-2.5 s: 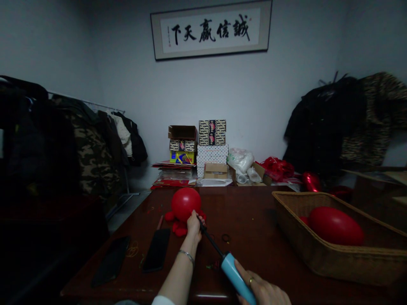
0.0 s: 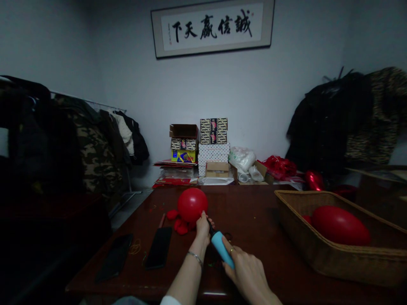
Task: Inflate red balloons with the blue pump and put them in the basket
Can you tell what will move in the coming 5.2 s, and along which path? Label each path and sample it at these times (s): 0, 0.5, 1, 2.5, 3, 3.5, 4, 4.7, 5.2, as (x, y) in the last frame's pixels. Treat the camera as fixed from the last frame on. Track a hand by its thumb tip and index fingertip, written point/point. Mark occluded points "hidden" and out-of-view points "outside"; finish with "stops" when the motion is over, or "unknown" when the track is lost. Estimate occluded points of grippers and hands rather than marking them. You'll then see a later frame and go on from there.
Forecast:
blue hand pump: (221, 245) (234, 266) (235, 266) (233, 266) (224, 250) (231, 262) (233, 265) (221, 248) (232, 267)
right hand: (230, 264)/(223, 238) (252, 297)/(238, 261) (255, 296)/(240, 261) (251, 297)/(238, 260) (235, 268)/(227, 242) (247, 289)/(236, 256) unknown

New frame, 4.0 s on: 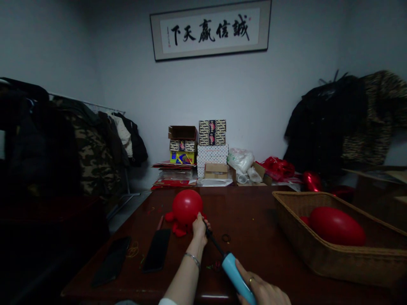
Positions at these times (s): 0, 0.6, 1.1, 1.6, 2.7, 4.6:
round red balloon: (188, 206) (191, 207) (184, 209) (188, 208) hidden (182, 213)
blue hand pump: (231, 267) (220, 250) (231, 269) (227, 261) (229, 265) (232, 263)

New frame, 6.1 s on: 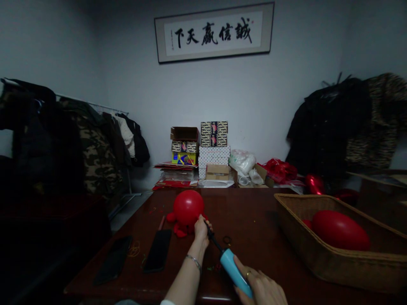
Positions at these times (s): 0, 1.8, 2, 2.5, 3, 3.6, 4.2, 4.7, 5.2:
blue hand pump: (230, 263) (224, 251) (222, 251) (232, 265) (233, 267) (220, 249) (230, 262) (230, 261) (219, 245)
right hand: (246, 288)/(235, 258) (234, 267)/(226, 243) (232, 267)/(225, 244) (249, 292)/(236, 262) unknown

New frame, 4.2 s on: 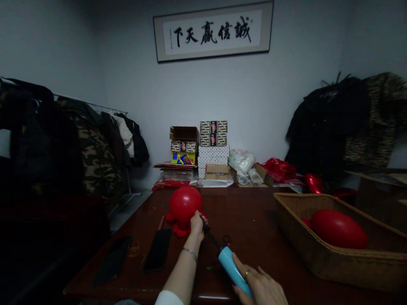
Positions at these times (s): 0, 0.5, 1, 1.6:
blue hand pump: (229, 262) (229, 260) (218, 245) (229, 263)
right hand: (243, 288)/(233, 259) (242, 283)/(232, 255) (227, 259)/(223, 236) (245, 290)/(233, 260)

